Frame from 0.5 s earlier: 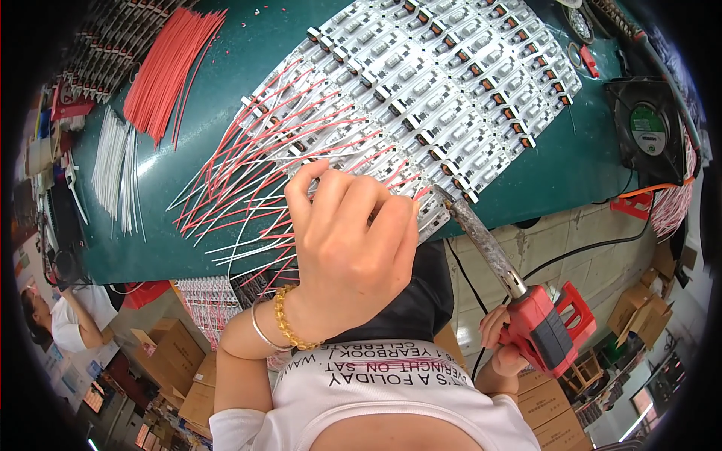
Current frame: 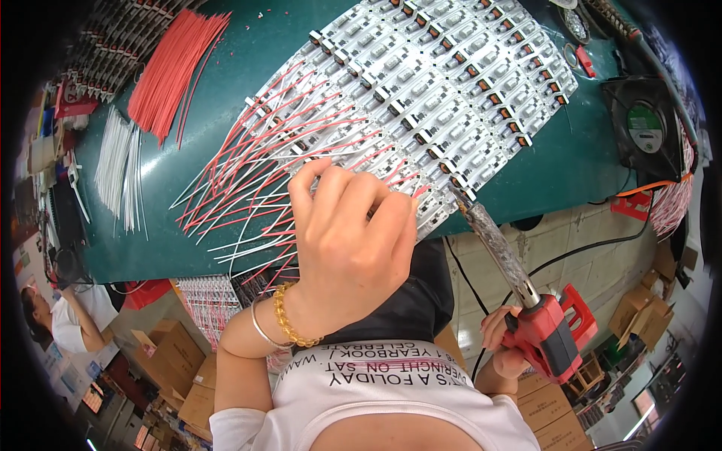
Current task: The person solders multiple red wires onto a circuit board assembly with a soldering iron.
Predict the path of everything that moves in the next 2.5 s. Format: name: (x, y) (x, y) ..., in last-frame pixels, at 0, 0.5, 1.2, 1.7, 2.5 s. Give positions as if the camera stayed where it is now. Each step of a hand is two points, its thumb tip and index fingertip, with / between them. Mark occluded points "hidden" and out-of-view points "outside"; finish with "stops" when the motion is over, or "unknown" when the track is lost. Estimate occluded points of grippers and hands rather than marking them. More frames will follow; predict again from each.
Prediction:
thin red wire: (419, 193) (431, 208) (429, 206) (452, 225) (440, 215)
left hand: (404, 205)/(396, 214) (413, 218)/(415, 219) (413, 214)/(412, 219) (430, 231)/(433, 233) (428, 222)/(418, 228)
right hand: (510, 360)/(498, 344) (517, 373)/(510, 296) (504, 348)/(499, 346) (522, 376)/(513, 300) (517, 363)/(506, 338)

